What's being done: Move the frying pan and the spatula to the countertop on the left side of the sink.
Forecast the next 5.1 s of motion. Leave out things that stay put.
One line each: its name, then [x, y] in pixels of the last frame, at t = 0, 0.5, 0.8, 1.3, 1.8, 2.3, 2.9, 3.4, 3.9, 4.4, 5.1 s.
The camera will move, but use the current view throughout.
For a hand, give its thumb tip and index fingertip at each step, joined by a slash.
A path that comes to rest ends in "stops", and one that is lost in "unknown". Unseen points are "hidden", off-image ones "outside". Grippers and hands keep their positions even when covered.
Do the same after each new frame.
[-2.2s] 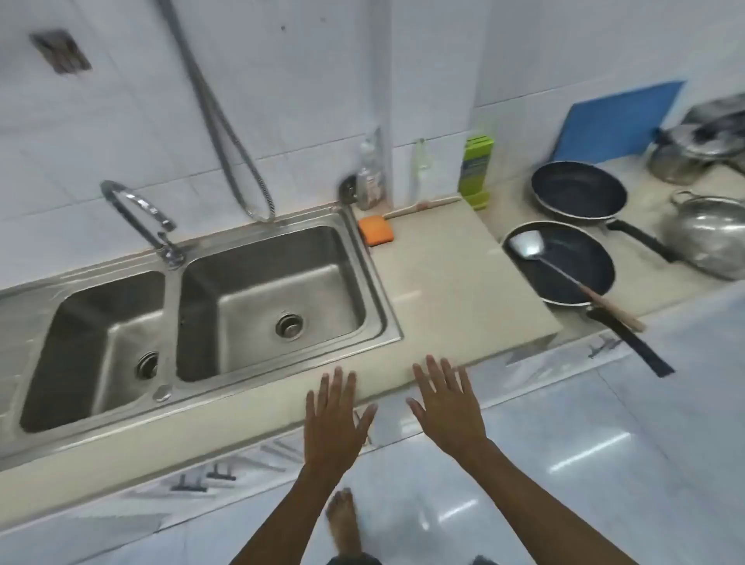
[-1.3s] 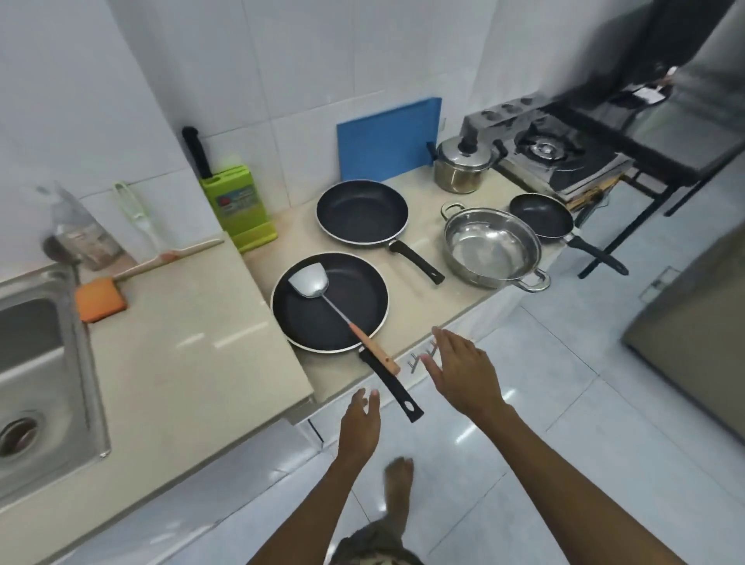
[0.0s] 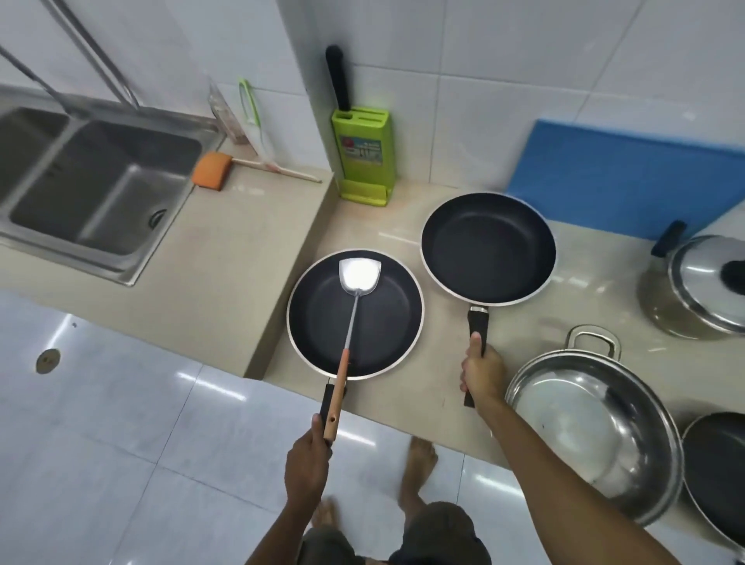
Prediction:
large black frying pan: [355, 315] [325, 296] [184, 304] outside outside outside outside outside outside outside outside
metal spatula with wooden handle: [349, 338] [320, 328] [188, 337] outside outside outside outside outside outside outside outside
large black frying pan: [489, 249] [491, 231] [387, 244] [60, 268] outside outside outside outside outside outside outside
left hand: [314, 417]/[334, 451] [286, 415]/[313, 449] [161, 432]/[201, 464] outside outside outside outside outside outside outside outside
right hand: [477, 334]/[466, 358] [477, 343]/[465, 370] [383, 379]/[376, 398] [91, 387]/[97, 403] outside outside outside outside outside outside outside

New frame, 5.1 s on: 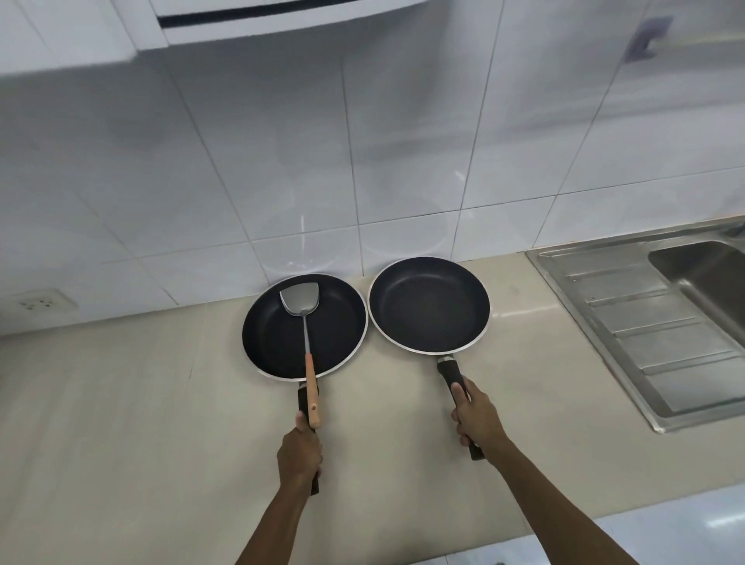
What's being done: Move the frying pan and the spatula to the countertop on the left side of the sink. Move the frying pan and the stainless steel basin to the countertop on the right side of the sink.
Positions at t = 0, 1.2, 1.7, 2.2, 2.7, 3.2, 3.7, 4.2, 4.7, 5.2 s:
large black frying pan: [305, 327] [517, 310] stops
left hand: [299, 414]/[320, 450] [514, 547]/[495, 559] outside outside outside outside outside outside outside outside
right hand: [456, 386]/[449, 382] [569, 522]/[556, 501] outside outside outside outside outside outside outside outside

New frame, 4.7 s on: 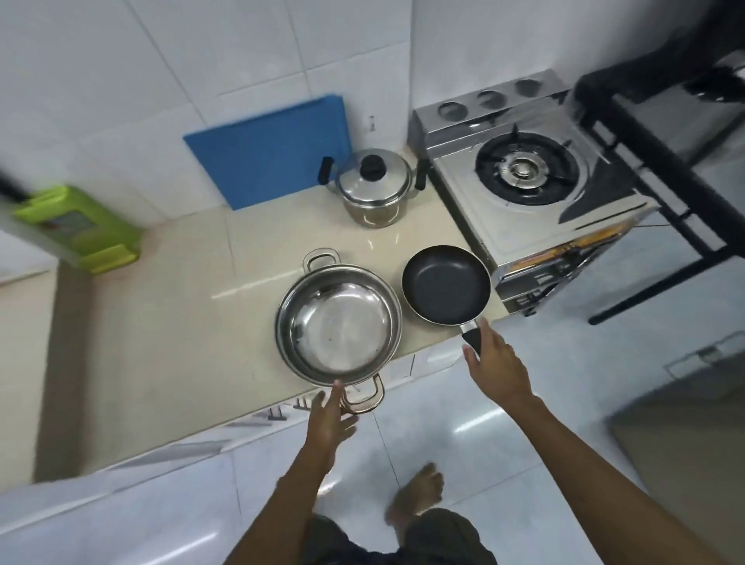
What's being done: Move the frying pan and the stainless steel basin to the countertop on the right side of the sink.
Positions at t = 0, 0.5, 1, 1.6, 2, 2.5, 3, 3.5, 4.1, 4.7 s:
two-handled stainless steel basin: [339, 325] [338, 325] [253, 335] outside outside outside outside outside outside outside
small black frying pan: [446, 285] [448, 285] [364, 280] outside outside outside outside outside outside outside
left hand: [342, 383]/[336, 395] [353, 379]/[344, 376] [228, 404]/[229, 399] outside outside outside outside outside outside outside
right hand: [466, 348]/[483, 324] [468, 346]/[473, 326] [384, 357]/[394, 334] outside outside outside outside outside outside outside

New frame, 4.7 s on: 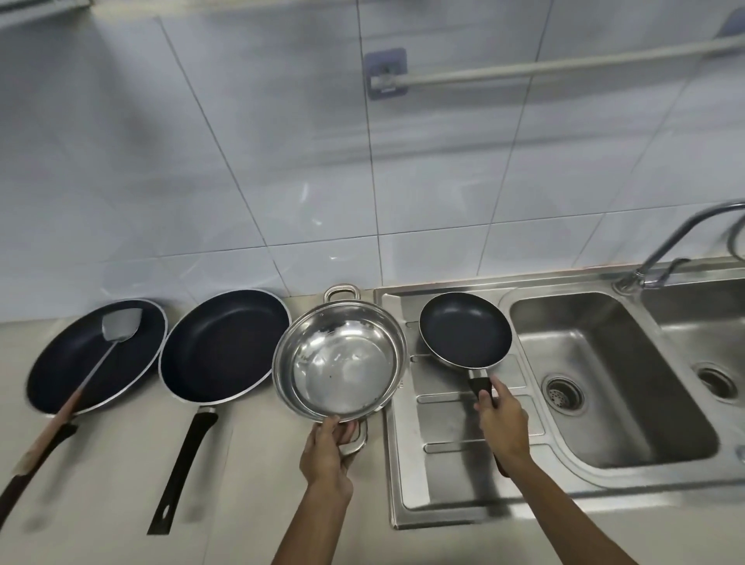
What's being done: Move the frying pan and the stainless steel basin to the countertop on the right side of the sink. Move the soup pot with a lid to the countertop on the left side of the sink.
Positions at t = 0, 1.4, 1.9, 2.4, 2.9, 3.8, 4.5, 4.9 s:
two-handled stainless steel basin: [340, 360] [353, 343] stops
small black frying pan: [466, 331] [451, 326] stops
left hand: [342, 416]/[339, 417] [333, 439]/[334, 433] outside/[491, 549] outside outside outside outside outside
right hand: [484, 394]/[486, 377] [465, 430]/[472, 418] outside/[587, 548] outside outside outside outside outside

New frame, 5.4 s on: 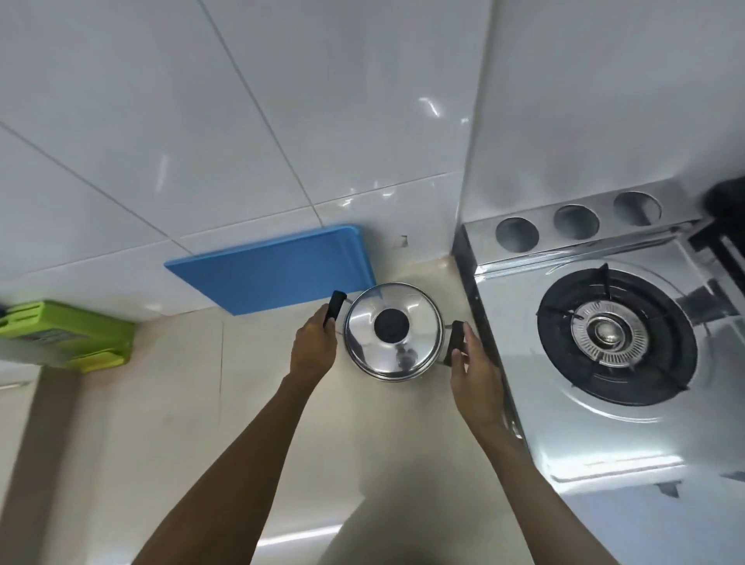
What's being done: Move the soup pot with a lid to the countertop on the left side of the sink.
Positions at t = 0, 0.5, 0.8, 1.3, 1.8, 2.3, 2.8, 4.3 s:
steel soup pot with lid: [392, 331] [383, 357] [279, 416] outside outside outside outside outside
left hand: [327, 322]/[328, 312] [309, 386]/[310, 367] [180, 488]/[178, 462] outside outside outside outside outside
right hand: [455, 354]/[466, 325] [447, 350]/[446, 329] [332, 399]/[327, 372] outside outside outside outside outside

